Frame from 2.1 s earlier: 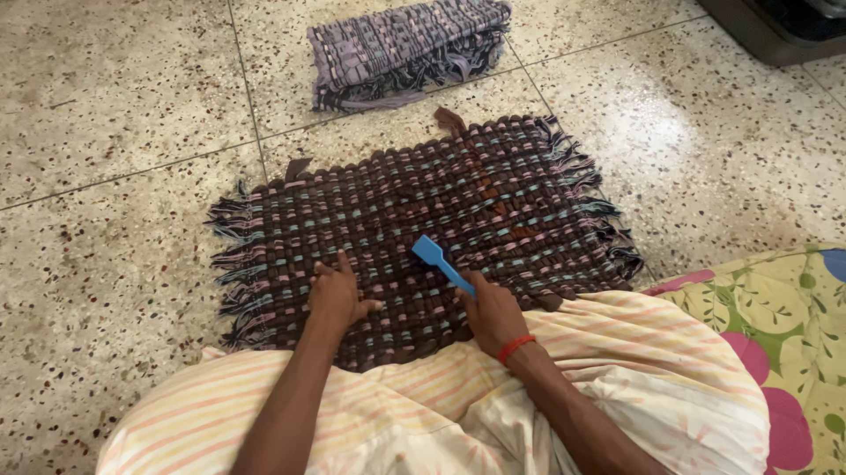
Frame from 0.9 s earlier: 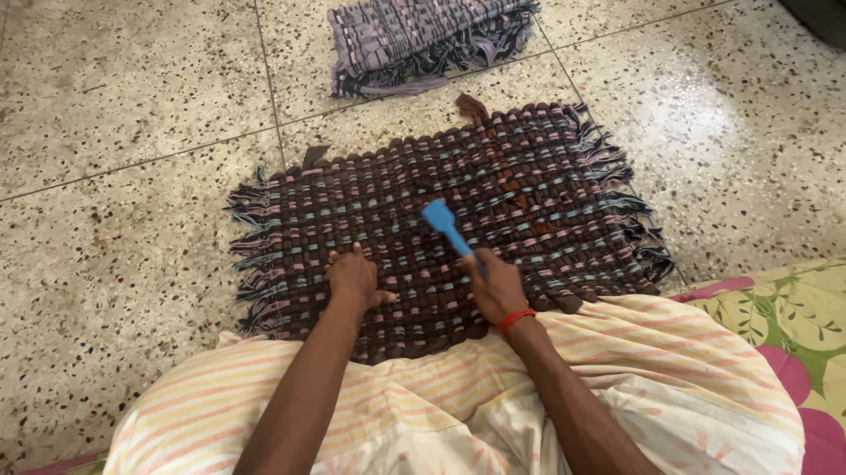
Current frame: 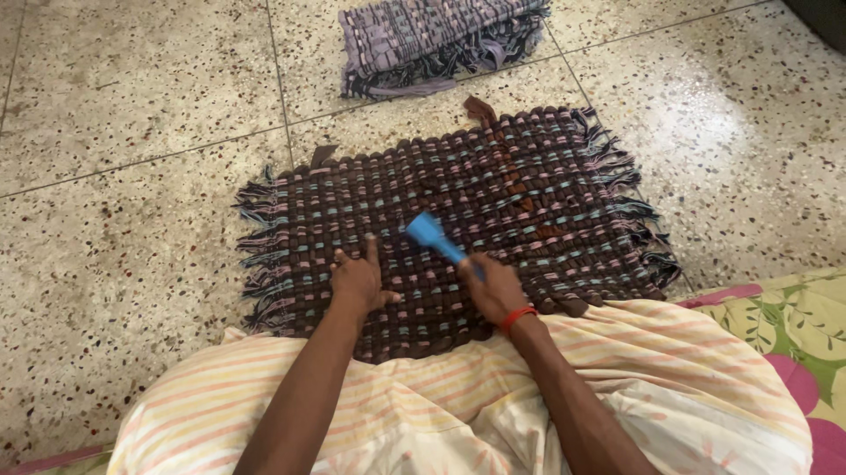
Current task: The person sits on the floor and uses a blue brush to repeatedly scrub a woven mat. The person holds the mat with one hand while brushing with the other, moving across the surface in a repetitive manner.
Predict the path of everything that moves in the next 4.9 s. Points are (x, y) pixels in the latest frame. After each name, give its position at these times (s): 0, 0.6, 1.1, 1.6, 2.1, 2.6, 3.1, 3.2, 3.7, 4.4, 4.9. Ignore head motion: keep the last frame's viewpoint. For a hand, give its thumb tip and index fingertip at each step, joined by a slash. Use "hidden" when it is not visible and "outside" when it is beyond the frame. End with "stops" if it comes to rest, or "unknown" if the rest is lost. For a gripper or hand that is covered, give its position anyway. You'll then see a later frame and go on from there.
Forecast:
blue scrub brush: (447, 248) (449, 248) (458, 265) (473, 266) (582, 248) (603, 242) (510, 276) (536, 274) (562, 273) (651, 247) (587, 241)
left hand: (400, 300)/(367, 236) (400, 291)/(383, 246) (408, 291)/(377, 244) (414, 282)/(371, 242) (399, 260)/(368, 232) (392, 259)/(368, 233) (391, 260)/(368, 235) (390, 259)/(368, 235) (390, 259)/(369, 234) (504, 317)/(503, 283) (421, 273)/(382, 250)
right hand: (463, 260)/(468, 263) (467, 261)/(478, 270) (469, 260)/(489, 262) (480, 262)/(501, 259) (587, 239)/(617, 242) (594, 238)/(629, 248) (525, 272)/(555, 271) (545, 275)/(582, 277) (576, 267)/(598, 268) (655, 239)/(691, 257) (605, 244)/(615, 239)

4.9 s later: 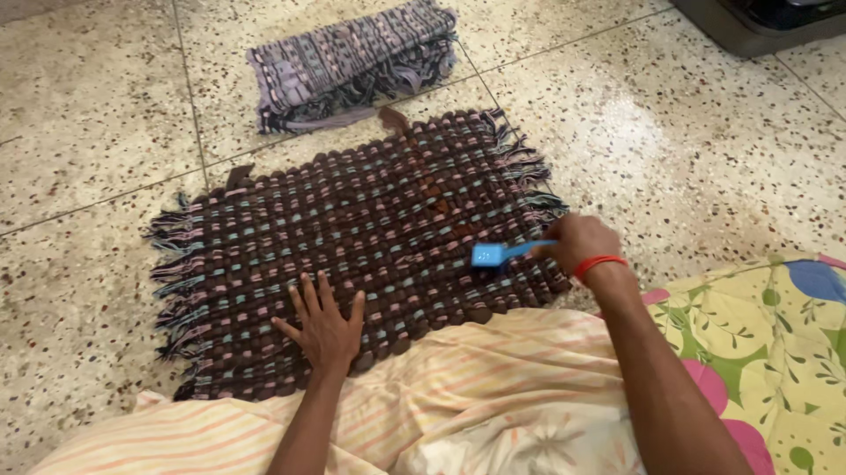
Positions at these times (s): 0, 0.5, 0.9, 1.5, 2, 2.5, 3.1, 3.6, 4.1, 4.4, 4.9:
blue scrub brush: (518, 249) (474, 275) (459, 264) (452, 269) (526, 225) (523, 219) (522, 214) (527, 213) (535, 214) (473, 252) (476, 241)
right hand: (535, 252)/(546, 245) (495, 280)/(501, 278) (481, 269)/(486, 262) (472, 272)/(482, 275) (534, 234)/(548, 236) (534, 224)/(543, 229) (532, 219)/(542, 222) (539, 217)/(550, 220) (550, 217)/(559, 226) (495, 259)/(502, 256) (496, 246)/(505, 247)

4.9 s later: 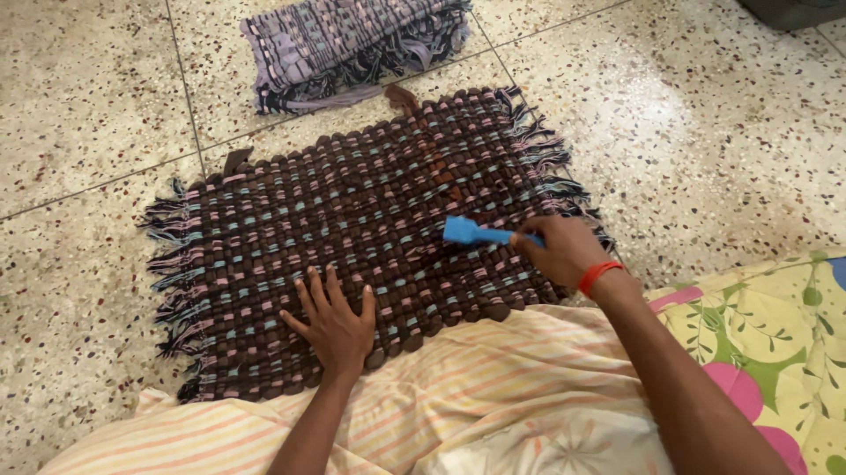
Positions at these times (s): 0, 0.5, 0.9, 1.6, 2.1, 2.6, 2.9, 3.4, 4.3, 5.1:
blue scrub brush: (492, 235) (468, 249) (523, 201) (466, 248) (502, 201) (565, 196) (471, 244) (451, 258) (494, 206) (482, 232)
left hand: (366, 290)/(327, 271) (367, 288)/(327, 270) (367, 288)/(329, 269) (392, 274)/(374, 250) stops
right hand: (514, 240)/(522, 241) (493, 252)/(499, 250) (540, 210)/(551, 209) (492, 251)/(498, 248) (526, 217)/(530, 215) (572, 204)/(580, 214) (503, 245)/(509, 248) (483, 257)/(488, 255) (506, 215)/(515, 220) (508, 234)/(516, 231)

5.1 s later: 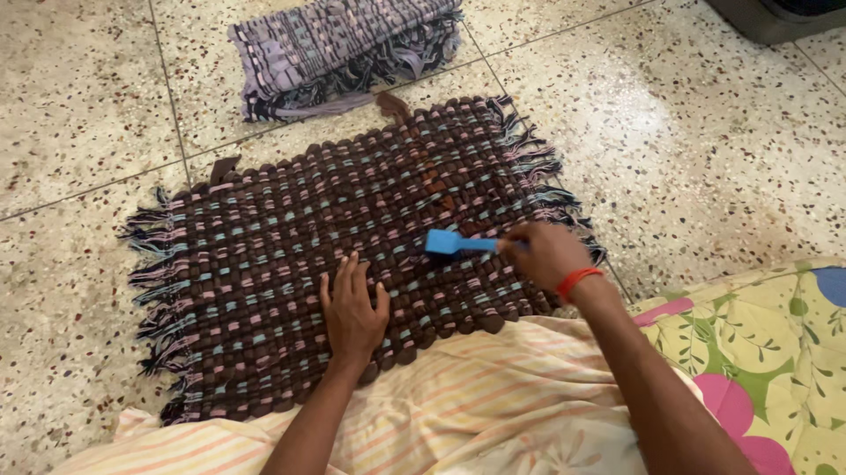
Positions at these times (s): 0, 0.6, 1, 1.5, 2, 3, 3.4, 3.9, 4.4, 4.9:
blue scrub brush: (475, 244) (491, 223) (429, 251) (414, 254) (515, 209) (525, 214) (441, 229) (457, 206) (546, 191) (515, 190)
left hand: (378, 284)/(363, 263) (378, 283)/(363, 263) (380, 282)/(365, 261) (378, 282)/(363, 262) (381, 282)/(365, 262) (381, 282)/(356, 256) (374, 284)/(360, 265) (370, 274)/(340, 244) (347, 259)/(318, 229) (345, 249)/(323, 233)
right hand: (501, 246)/(508, 243) (516, 228)/(524, 232) (455, 267)/(461, 269) (430, 281)/(430, 298) (532, 231)/(529, 243) (533, 229)/(552, 241) (463, 240)/(472, 256) (471, 222)/(469, 234) (542, 202)/(540, 219) (519, 205)/(528, 213)

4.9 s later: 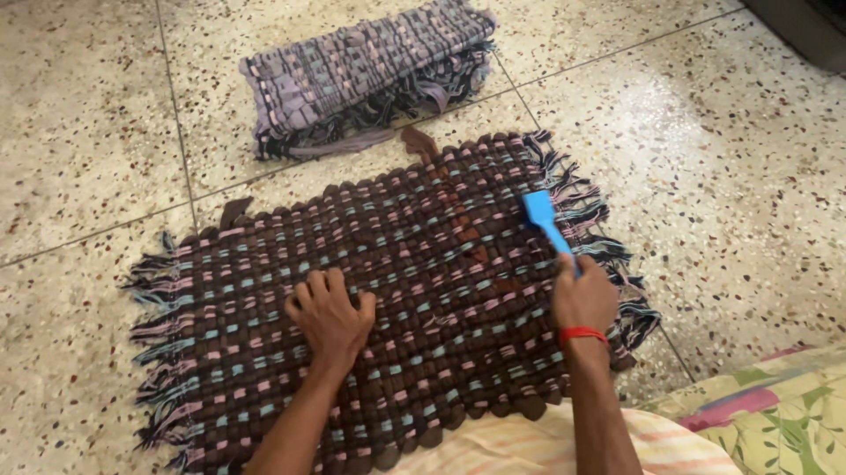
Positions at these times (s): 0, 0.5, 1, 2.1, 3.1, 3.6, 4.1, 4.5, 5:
blue scrub brush: (553, 234) (476, 234) (463, 232) (442, 206) (510, 166) (412, 193) (468, 214) (514, 201) (443, 211)
left hand: (360, 297)/(335, 278) (362, 282)/(332, 251) (362, 283)/(335, 253) (384, 199)/(376, 199) (521, 172)/(503, 155) (411, 199)/(399, 200) (472, 241)/(476, 231) (372, 245)/(364, 246) (304, 245)/(263, 224)
right hand: (559, 254)/(567, 260) (499, 248)/(491, 254) (484, 240)/(490, 245) (465, 217)/(468, 220) (522, 204)/(513, 197) (526, 210)/(526, 203) (480, 220)/(477, 207) (504, 209)/(502, 197) (459, 225)/(448, 236)

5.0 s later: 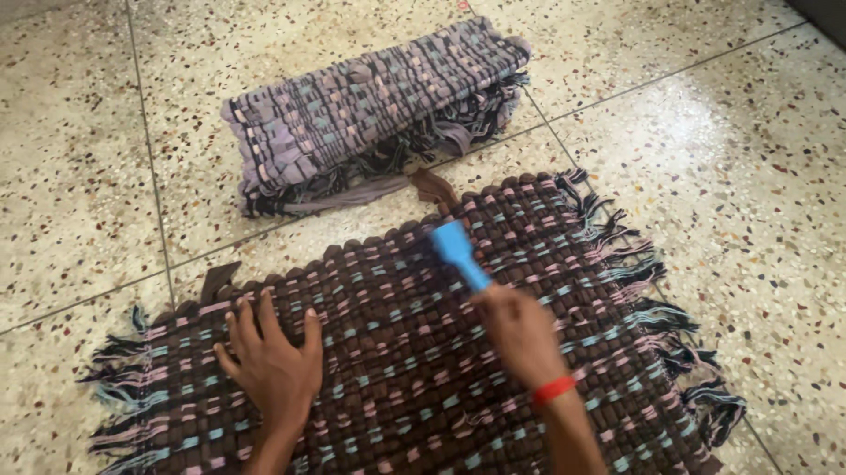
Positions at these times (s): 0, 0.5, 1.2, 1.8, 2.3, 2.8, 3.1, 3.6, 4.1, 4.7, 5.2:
blue scrub brush: (472, 273) (478, 290) (636, 264) (563, 270) (565, 242) (493, 256) (383, 310) (406, 289) (442, 282) (512, 277) (497, 280)
left hand: (311, 316)/(264, 293) (309, 312)/(263, 290) (309, 310)/(263, 290) (307, 308)/(261, 288) (308, 311)/(262, 291) (307, 312)/(260, 290) (305, 314)/(263, 291) (295, 315)/(263, 293) stops
right hand: (493, 292)/(478, 301) (517, 305)/(505, 312) (636, 277)/(642, 291) (594, 284)/(604, 289) (584, 270)/(578, 268) (505, 278)/(510, 267) (408, 326)/(417, 342) (422, 309)/(431, 317) (458, 298)/(469, 302) (532, 279)/(552, 287) (513, 282)/(540, 285)

